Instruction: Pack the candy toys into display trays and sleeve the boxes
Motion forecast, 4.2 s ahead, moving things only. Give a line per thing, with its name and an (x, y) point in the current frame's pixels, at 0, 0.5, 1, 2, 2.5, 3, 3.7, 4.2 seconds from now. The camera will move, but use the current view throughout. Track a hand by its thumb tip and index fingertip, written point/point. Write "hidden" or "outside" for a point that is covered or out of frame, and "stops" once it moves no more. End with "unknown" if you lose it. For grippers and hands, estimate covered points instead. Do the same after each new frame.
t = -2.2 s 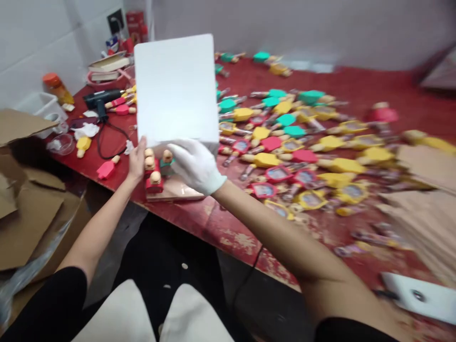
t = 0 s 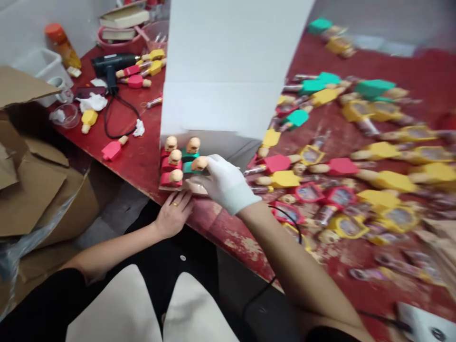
green candy toy: (191, 167) (201, 166) stops
green candy toy: (297, 118) (283, 144) (260, 190) (206, 184) stops
yellow candy toy: (284, 180) (284, 180) (284, 180) (284, 180) (284, 178) (287, 183) (226, 155) (221, 156)
left hand: (191, 211)/(196, 199) (189, 205)/(199, 195) (189, 212)/(197, 203) (191, 214)/(198, 207) (232, 218)/(247, 197) (224, 186)/(229, 151) (222, 185)/(232, 141) (215, 191)/(224, 142)

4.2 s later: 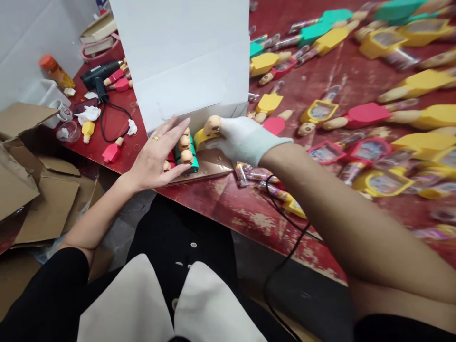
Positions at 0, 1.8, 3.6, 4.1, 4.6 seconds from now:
yellow candy toy: (204, 137) (190, 132) stops
yellow candy toy: (424, 144) hidden (193, 143) stops
yellow candy toy: (269, 103) (269, 103) hidden (242, 170) (224, 167)
left hand: (195, 169)/(195, 121) (267, 207)/(257, 171) (207, 193)/(212, 179) (204, 194)/(212, 184) (201, 194)/(207, 181)

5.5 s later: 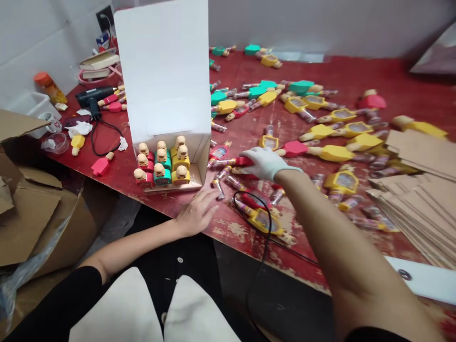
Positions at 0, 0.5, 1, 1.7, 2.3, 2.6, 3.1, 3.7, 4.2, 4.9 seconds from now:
red candy toy: (244, 161) (239, 187) (198, 161) (197, 149) (196, 150) (195, 157) (198, 152) stops
red candy toy: (259, 172) (259, 172) (259, 172) (259, 172) (259, 172) (258, 170) (256, 166) (254, 160) (207, 164) (200, 163)
left hand: (217, 207)/(223, 193) (230, 203)/(229, 196) (199, 205)/(199, 188) (198, 209)/(199, 189) (196, 206)/(199, 190) stops
right hand: (236, 163)/(242, 162) (257, 194)/(256, 176) (203, 168)/(207, 158) (199, 147)/(189, 129) (198, 146)/(191, 137) (191, 151)/(200, 156) (221, 149)/(216, 151) (242, 167)/(267, 146) (194, 169)/(223, 157) (238, 171)/(248, 153)

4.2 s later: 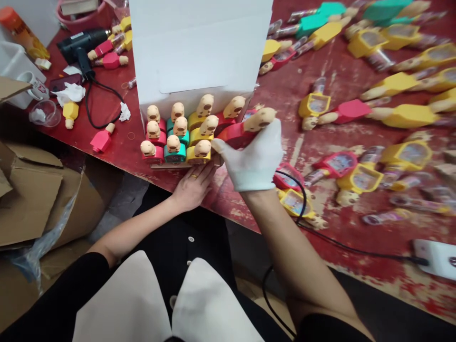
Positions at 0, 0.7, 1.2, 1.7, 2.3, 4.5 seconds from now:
printed cardboard display box: (196, 85) (196, 85) (196, 85) (196, 85) (196, 85) (188, 143)
red candy toy: (235, 134) (225, 132) (225, 132) (225, 132) (225, 132) hidden
red candy toy: (287, 178) (287, 178) (287, 178) (283, 181) (322, 179) hidden
left hand: (212, 187)/(216, 168) (212, 185)/(218, 168) (221, 185)/(230, 169) (268, 168)/(269, 168) (263, 189)/(273, 174) (184, 181)/(180, 171)
right hand: (216, 140)/(258, 122) (275, 141)/(294, 115) (276, 175)/(282, 166) (323, 166)/(324, 155) (316, 194)/(312, 171) (200, 186)/(217, 181)

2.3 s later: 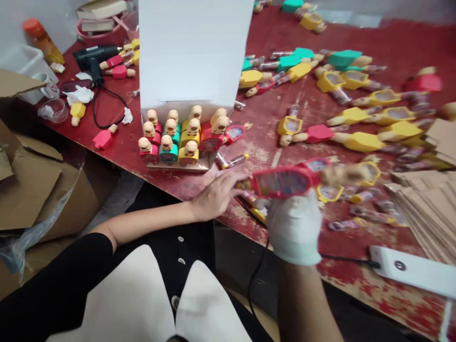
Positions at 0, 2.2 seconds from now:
printed cardboard display box: (189, 95) (180, 147)
left hand: (239, 187)/(248, 176) (175, 182)/(173, 173)
right hand: (278, 191)/(277, 174) (188, 182)/(202, 180)

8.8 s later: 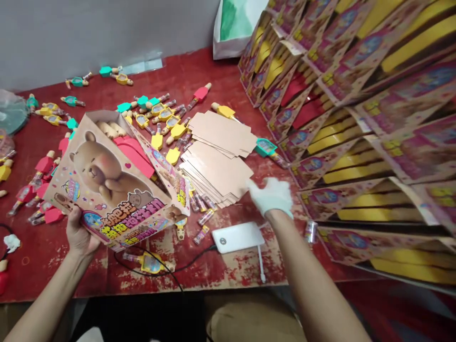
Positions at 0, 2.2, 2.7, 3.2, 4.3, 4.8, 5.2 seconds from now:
printed cardboard display box: (121, 181) hidden (231, 51) (217, 73) stops
bunch of flat cardboard sheets: (222, 133) (222, 133) (222, 133) (222, 133) hidden (173, 194) (186, 183)
right hand: (252, 171)/(266, 169) (243, 145)/(248, 135) (241, 145)/(246, 135) (241, 147)/(245, 137) unknown

